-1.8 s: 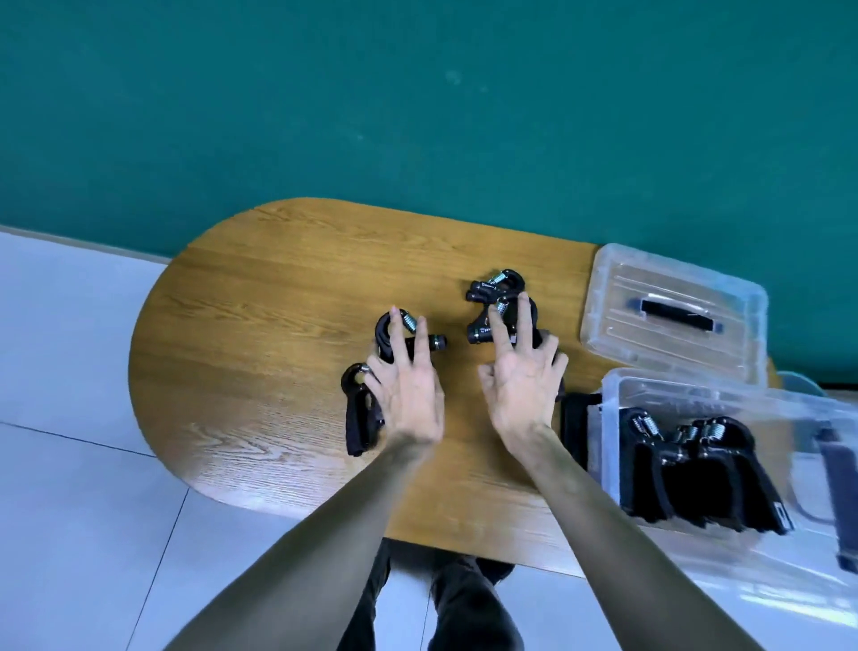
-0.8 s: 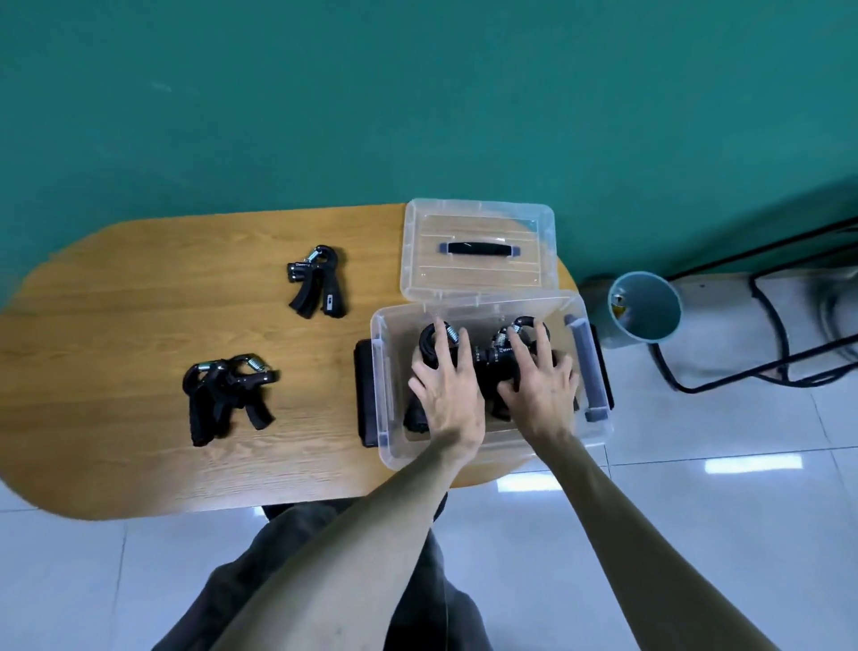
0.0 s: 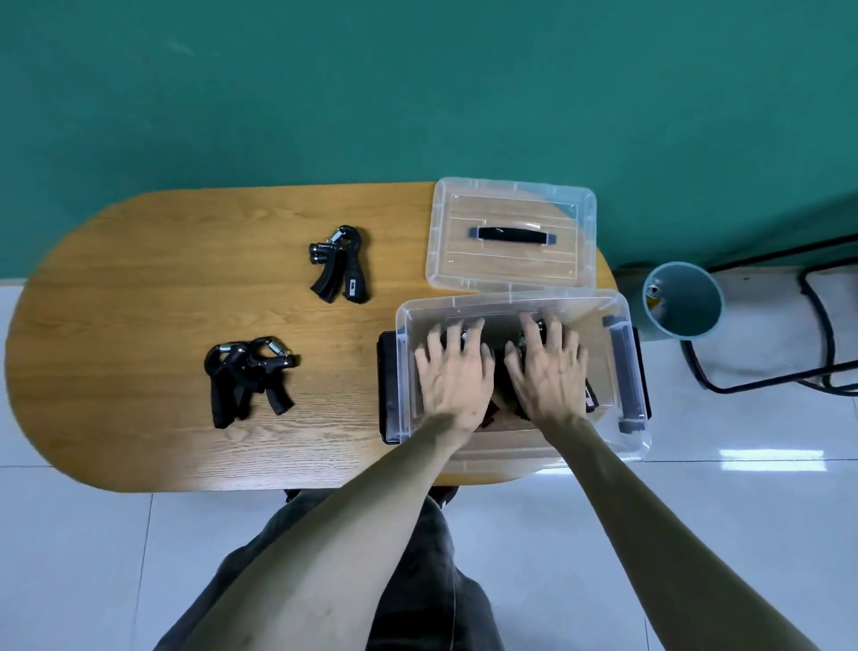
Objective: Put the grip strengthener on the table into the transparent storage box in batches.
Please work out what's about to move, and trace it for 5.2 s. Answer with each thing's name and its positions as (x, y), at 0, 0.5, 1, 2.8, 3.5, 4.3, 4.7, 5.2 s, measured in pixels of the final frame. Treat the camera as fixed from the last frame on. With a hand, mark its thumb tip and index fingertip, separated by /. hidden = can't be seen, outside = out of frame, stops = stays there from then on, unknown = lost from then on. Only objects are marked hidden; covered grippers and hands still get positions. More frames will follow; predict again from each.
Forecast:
black grip strengthener: (229, 381) (229, 381) (229, 381) (219, 377) (212, 352) (463, 373) stops
black grip strengthener: (341, 262) (341, 262) (341, 262) (333, 264) (323, 315) (566, 359) (556, 366) (549, 364)
left hand: (481, 348)/(474, 324) (348, 317)/(346, 291) (203, 350)/(200, 323) (240, 354)/(223, 333) (235, 349)/(226, 311) (492, 370)/(486, 324) (484, 370)/(478, 328) (477, 378)/(475, 333)
right hand: (514, 346)/(528, 320) (372, 309)/(381, 270) (257, 342)/(268, 310) (314, 283)/(305, 243) (300, 349)/(282, 297) (552, 382)/(549, 329) (552, 383)/(545, 336) (544, 376)/(536, 333)

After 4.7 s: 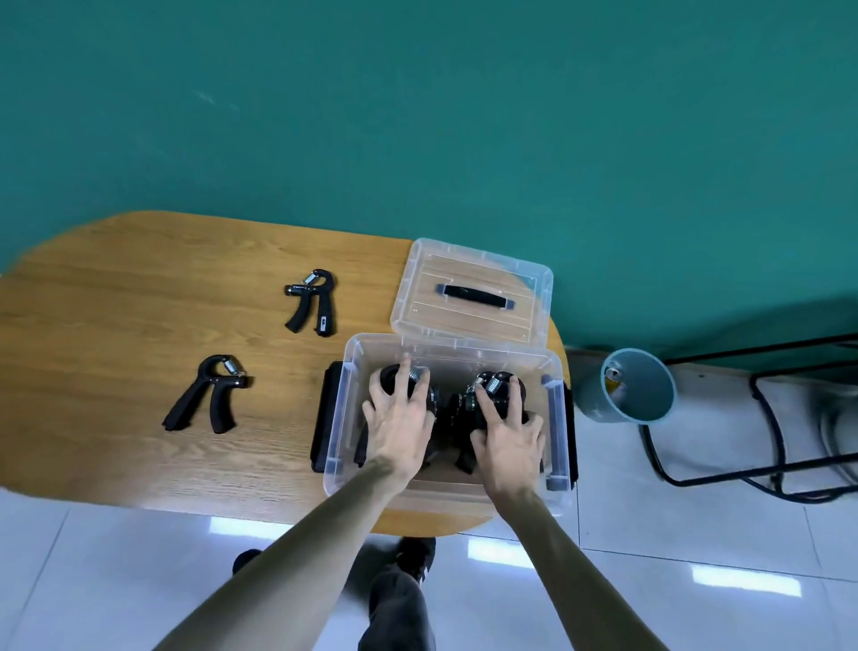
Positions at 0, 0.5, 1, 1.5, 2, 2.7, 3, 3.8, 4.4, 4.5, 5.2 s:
black grip strengthener: (212, 392) (212, 392) (212, 392) (212, 392) (212, 392) (219, 391) (222, 392) (201, 382) (353, 410) (379, 407) (396, 416)
black grip strengthener: (314, 299) (314, 299) (314, 299) (314, 299) (314, 299) (317, 296) (314, 306) (307, 367) (459, 422) (482, 420) (491, 413)
left hand: (421, 408)/(423, 368) (416, 417)/(421, 374) (379, 382)/(373, 342) (199, 358)/(185, 316) (218, 377)/(193, 343) (222, 380)/(210, 354) (226, 388)/(205, 349) (184, 378)/(163, 336) (352, 425)/(335, 362) (379, 423)/(362, 364) (421, 400)/(406, 356)
right hand: (485, 430)/(484, 384) (480, 424)/(477, 382) (420, 377)/(425, 348) (255, 356)/(265, 317) (272, 339)/(279, 308) (286, 311)/(289, 276) (290, 319)/(282, 281) (263, 399)/(261, 345) (417, 466)/(428, 396) (447, 458)/(459, 392) (479, 422)/(484, 376)

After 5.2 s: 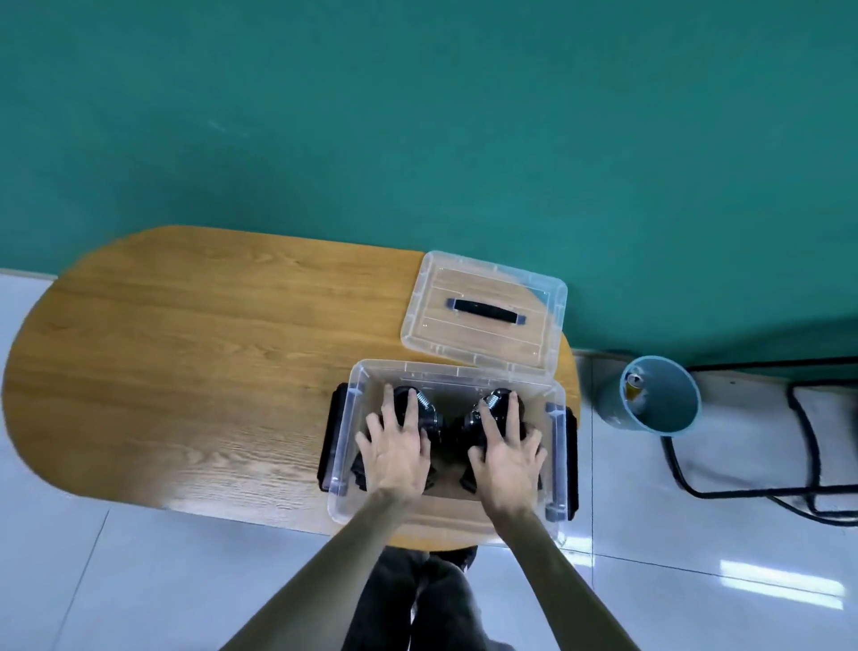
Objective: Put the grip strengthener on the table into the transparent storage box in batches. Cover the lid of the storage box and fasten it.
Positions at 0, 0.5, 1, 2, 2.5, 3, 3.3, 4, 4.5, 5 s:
clear plastic lid with black handle: (485, 311) (485, 311) (485, 311) (490, 313) (504, 291) (508, 279) (479, 341) (450, 448) stops
left hand: (422, 427)/(408, 383) (440, 404)/(424, 363) (476, 293)/(471, 256) (467, 304)/(461, 275) (475, 286)/(469, 256) (471, 276)/(460, 237) (438, 340)/(425, 297) (417, 451)/(401, 402) (412, 451)/(395, 401) (388, 436)/(365, 387)
right hand: (479, 450)/(486, 404) (476, 428)/(487, 389) (510, 314)/(524, 292) (518, 316)/(534, 297) (536, 300)/(553, 277) (547, 291)/(571, 260) (522, 354)/(544, 318) (488, 461)/(518, 422) (493, 468)/(520, 425) (522, 453)/(565, 416)

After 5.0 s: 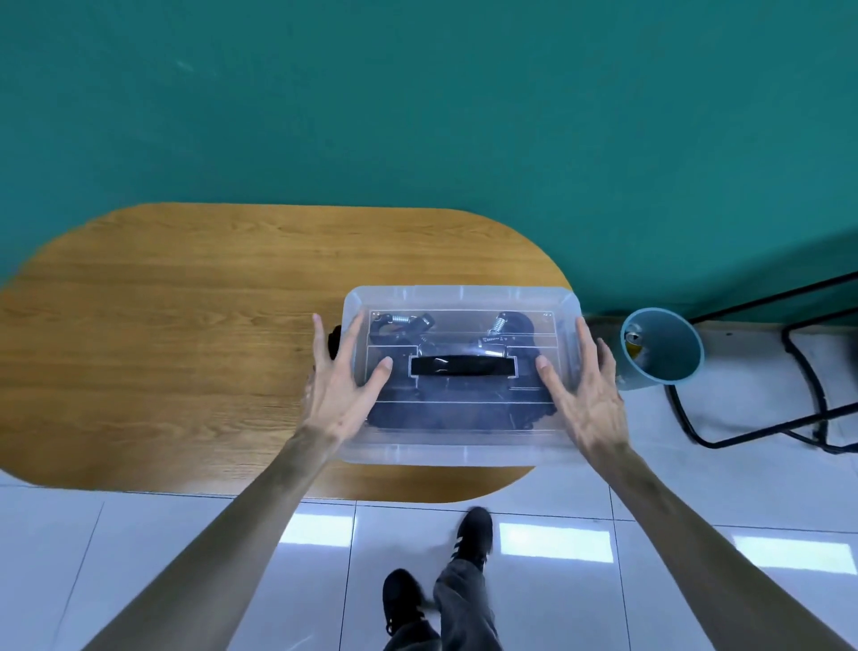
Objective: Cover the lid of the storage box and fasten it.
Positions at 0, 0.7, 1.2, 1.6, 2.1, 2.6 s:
left hand: (392, 360)/(363, 310) (420, 364)/(373, 321) (416, 363)/(377, 326) (414, 364)/(379, 328) (415, 362)/(380, 326) (401, 309)/(372, 275)
right hand: (539, 359)/(581, 316) (516, 362)/(550, 323) (523, 363)/(545, 321) (530, 358)/(541, 325) (530, 361)/(541, 323) (482, 334)/(492, 295)

